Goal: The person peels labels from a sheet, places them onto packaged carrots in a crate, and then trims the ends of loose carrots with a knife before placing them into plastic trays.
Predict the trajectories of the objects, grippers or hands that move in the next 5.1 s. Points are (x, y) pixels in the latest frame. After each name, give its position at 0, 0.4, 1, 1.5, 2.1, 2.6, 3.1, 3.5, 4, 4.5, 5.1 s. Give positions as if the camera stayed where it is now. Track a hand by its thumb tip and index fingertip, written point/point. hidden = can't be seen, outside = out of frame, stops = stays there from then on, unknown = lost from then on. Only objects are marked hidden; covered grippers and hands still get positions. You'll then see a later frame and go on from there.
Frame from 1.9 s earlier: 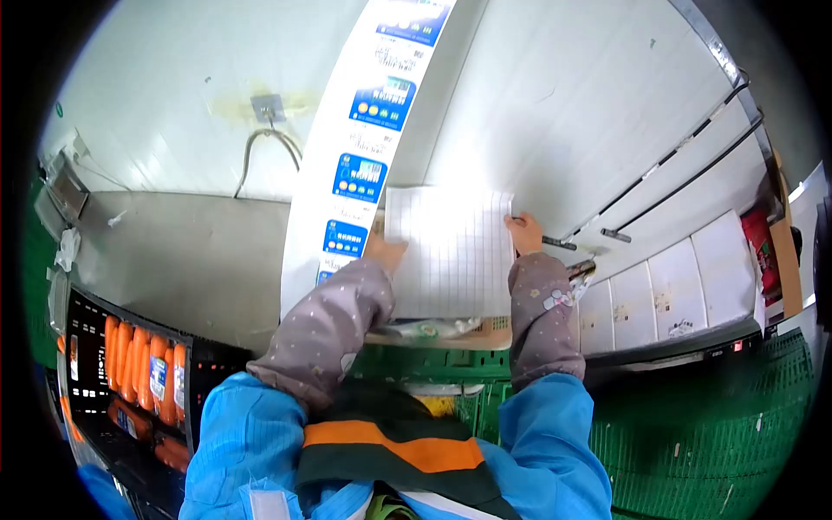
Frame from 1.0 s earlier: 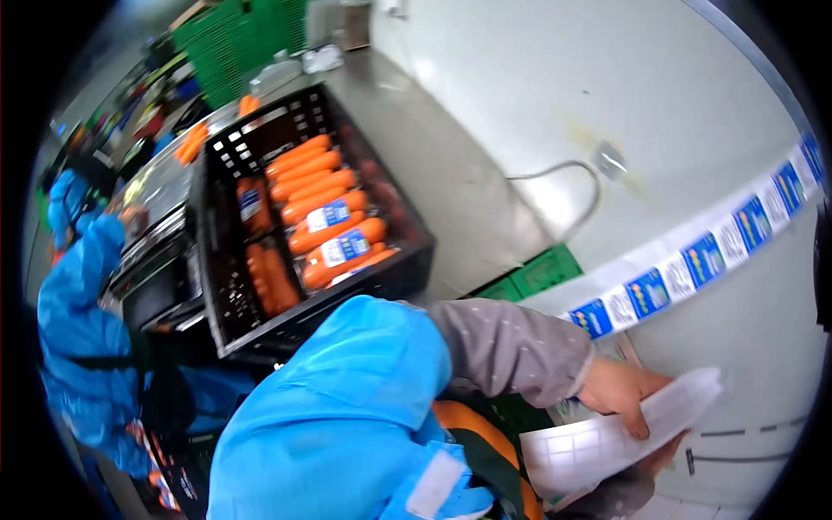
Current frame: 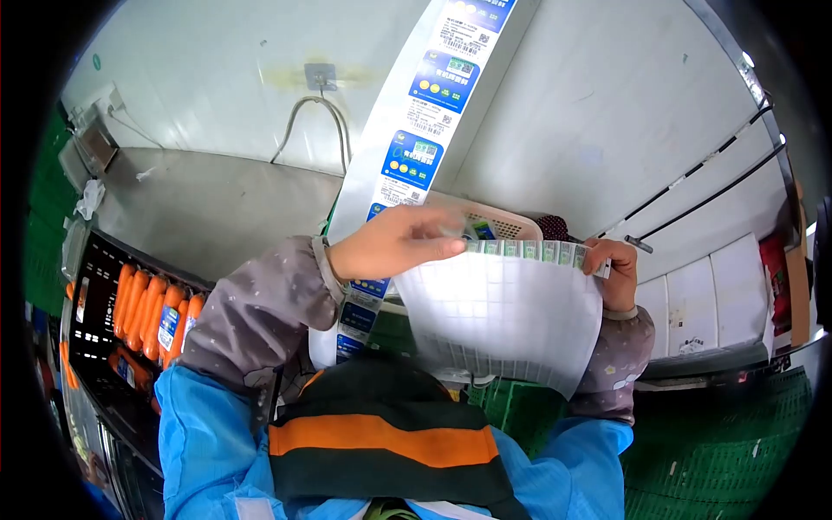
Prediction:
white gridded sticker sheet: (504, 309) (472, 286) (472, 327) (476, 324) (471, 324) (503, 219) (477, 253) stops
long strip of blue labels: (419, 143) (419, 143) (419, 143) (419, 143) (419, 143) (419, 143) (432, 154) (434, 172) (433, 174) (418, 200) (412, 209)
left hand: (459, 254)/(463, 237) (461, 254)/(451, 248) (457, 248)/(460, 245) (456, 255)/(465, 250) (452, 257)/(459, 253) (461, 215)/(461, 194) (403, 244)/(399, 219) (404, 254)/(406, 225) (401, 258)/(413, 238) (395, 304)/(407, 288) (387, 315)/(399, 300)
right hand: (586, 266)/(587, 271) (575, 254)/(575, 200) (506, 264)/(501, 249) (524, 263)/(539, 225) (528, 275)/(546, 222) (537, 268)/(600, 234) (454, 252)/(515, 219) (430, 247)/(502, 226) (432, 238)/(484, 222) (420, 294)/(475, 269) (401, 296)/(442, 285)

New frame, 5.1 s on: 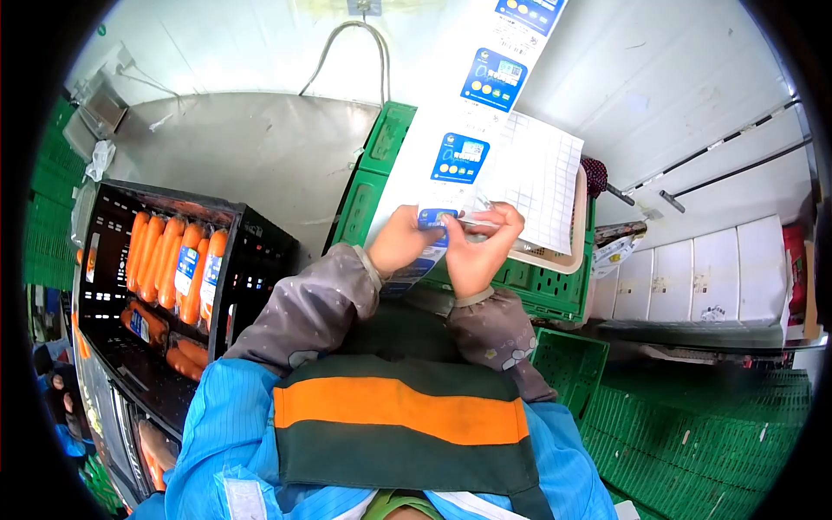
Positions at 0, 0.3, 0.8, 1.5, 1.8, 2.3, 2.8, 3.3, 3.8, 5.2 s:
long strip of blue labels: (474, 123) (472, 120) (466, 148) (455, 167) (450, 183) (452, 180) (511, 20) (365, 111) (213, 488) (202, 509)
blue and white product label: hidden hidden hidden hidden hidden hidden hidden hidden (231, 434) (233, 473)
left hand: (440, 237)/(453, 221) (429, 258)/(445, 237) (415, 283)/(430, 266) (405, 308)/(418, 293) (404, 316)/(416, 300) (398, 315)/(410, 301) (405, 282)/(409, 272) (345, 318)/(334, 302) (212, 451)/(213, 445) (211, 475)/(215, 477)
right hand: (457, 215)/(505, 202) (480, 241)/(514, 229) (433, 279)/(461, 260) (432, 304)/(431, 302) (417, 315)/(415, 311) (420, 305)/(430, 311) unknown

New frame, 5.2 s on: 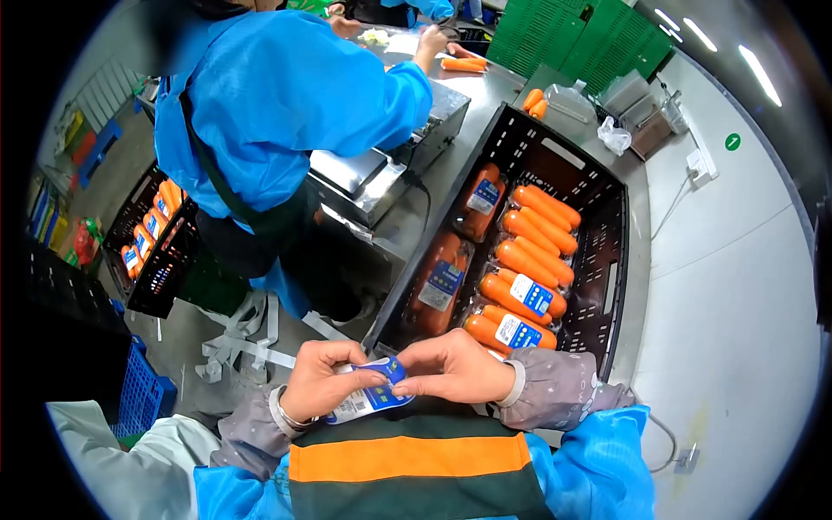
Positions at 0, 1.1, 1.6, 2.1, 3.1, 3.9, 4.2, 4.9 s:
long strip of blue labels: (358, 396) (348, 369) (392, 388) (375, 377) (390, 371) (347, 398) (334, 401) (203, 333)
blue and white product label: (368, 389) (533, 223) (543, 231) (543, 231) (543, 231) (543, 231) (543, 231) hidden
blue and white product label: hidden (347, 364) (393, 385) (469, 304) (553, 205) (553, 205) (553, 205) hidden
blue and white product label: hidden hidden hidden (386, 367) (390, 372) (536, 260) (533, 259) hidden
left hand: (380, 380)/(372, 377) (349, 374)/(346, 360) (398, 375)/(392, 368) (369, 390)/(360, 382) (395, 365)/(390, 360) (342, 415)/(337, 409) (333, 412)/(331, 406) (198, 323)/(195, 312)
right hand: (400, 393)/(392, 376) (529, 217)/(528, 211) (420, 377)/(414, 361) (499, 283)/(491, 274) (420, 367)/(407, 342) (545, 266)/(552, 271) (537, 264)/(545, 258) (366, 301)/(361, 293)

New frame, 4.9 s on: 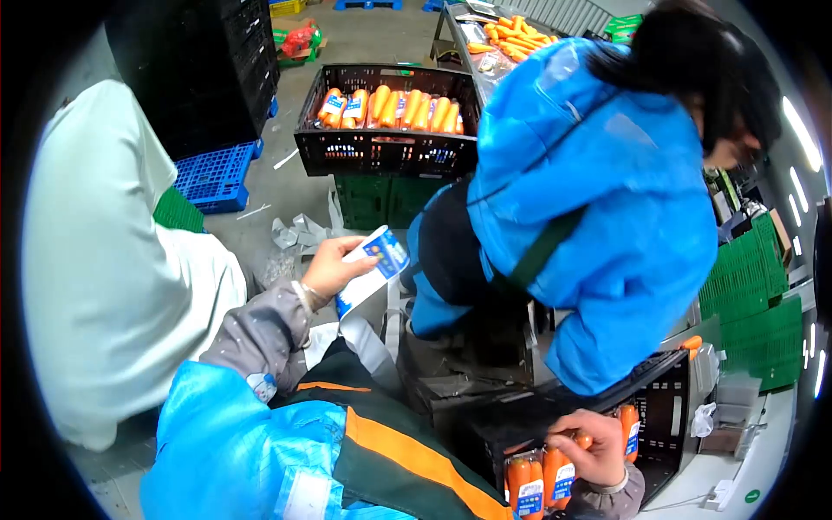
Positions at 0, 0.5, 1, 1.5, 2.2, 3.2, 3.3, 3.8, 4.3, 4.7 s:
long strip of blue labels: (369, 273) (353, 163) (310, 128) (275, 116) (201, 203) (283, 112) (286, 111) (300, 103) (274, 126) (283, 116)
blue and white product label: (380, 257) (368, 155) (317, 122) (280, 114) (383, 106) stops
blue and white product label: hidden hidden hidden hidden hidden (286, 119) (287, 118) (301, 107) (436, 92) (445, 115)
left hand: (376, 263)/(380, 249) (372, 147)/(389, 143) (317, 111)/(319, 115) (284, 110)/(286, 113) (192, 206)/(187, 206) (285, 113)/(284, 115) (285, 112)/(286, 114) (298, 108)/(300, 107) (271, 130)/(272, 131) (282, 116)/(283, 118)
right hand: (552, 439)/(556, 432) (395, 147)/(395, 150) (337, 113)/(332, 119) (290, 104)/(287, 113) (388, 105)/(387, 97) (419, 108)/(418, 101) (421, 99)/(416, 88) (319, 94)/(318, 97) (437, 90)/(435, 85) (350, 86)/(353, 82)

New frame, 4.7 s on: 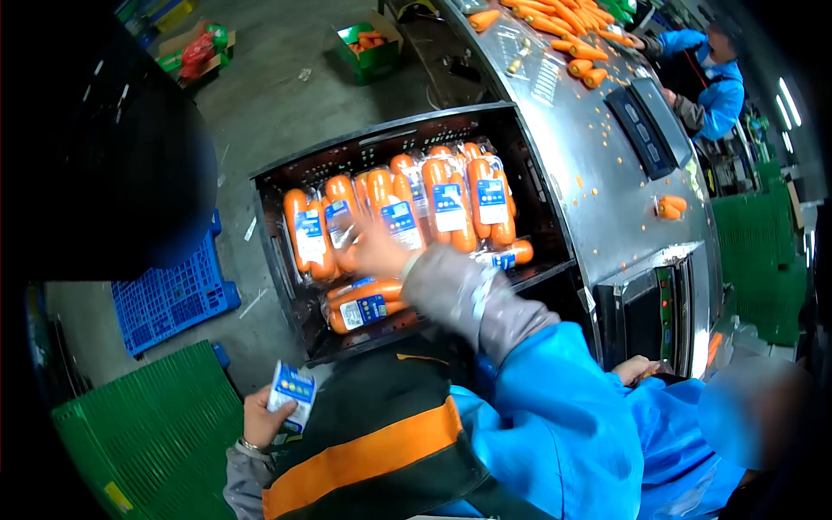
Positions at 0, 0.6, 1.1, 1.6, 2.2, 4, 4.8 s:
long strip of blue labels: (291, 396) (276, 419) (197, 450) (140, 472) (263, 304) (247, 266) (129, 301)
black crate of packaged carrots: (410, 234) (410, 234) (410, 234) (410, 234) (410, 234) (311, 224) (130, 278)
blue and white product label: (293, 391) (273, 388) (297, 205) (339, 235) (359, 241) hidden hidden
left hand: (295, 404)/(294, 398) (281, 419)/(281, 414) (195, 458)/(199, 450) (134, 474)/(140, 474) (250, 288)/(264, 282) (254, 255)/(252, 253) (125, 296)/(129, 296)
right hand: (340, 253)/(336, 230) (281, 359)/(280, 352) (297, 179)/(294, 174) (338, 231)/(330, 211) (370, 279)/(366, 260) (476, 193)/(489, 192) (270, 176)/(274, 184)

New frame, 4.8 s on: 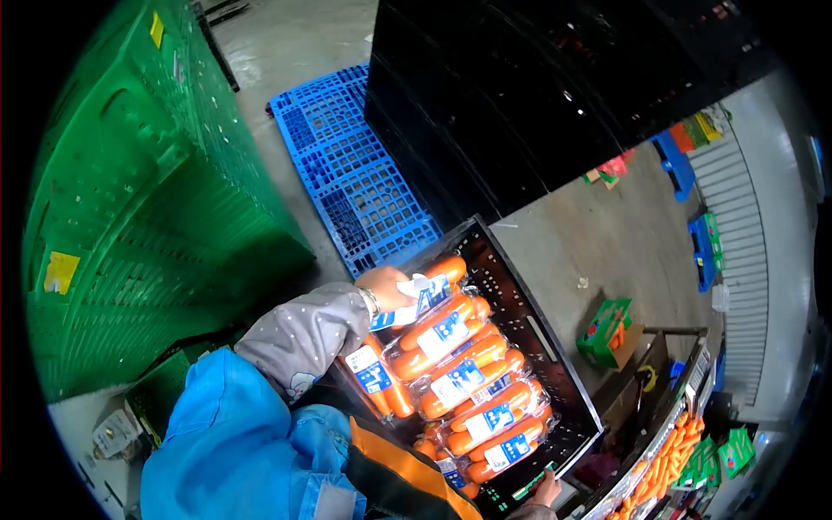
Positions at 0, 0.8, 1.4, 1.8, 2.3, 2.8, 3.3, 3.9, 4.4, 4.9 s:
long strip of blue labels: (406, 304) (370, 224) (318, 213) (325, 278) (273, 358) (328, 312) (568, 374) (669, 271) (712, 220) (690, 273)
black crate of packaged carrots: (465, 370) (414, 247) (392, 238) (385, 244) (368, 206) (380, 182) (380, 182) (380, 182) hidden hidden
left hand: (414, 302)/(408, 294) (376, 220)/(370, 218) (315, 213)/(307, 214) (317, 280)/(313, 279) (292, 337)/(290, 343) (323, 319)/(317, 319) (568, 366)/(557, 362) (673, 273)/(663, 268) (718, 192)/(714, 186) (703, 56)/(700, 43)
right hand: (549, 469)/(544, 477) (481, 350)/(479, 357) (462, 307)/(458, 316) (464, 308)/(459, 317) (435, 274)/(431, 279) (422, 266)/(417, 270) (583, 381)/(581, 367) (676, 279)/(677, 277) (714, 215)/(713, 214) (692, 270)/(690, 270)

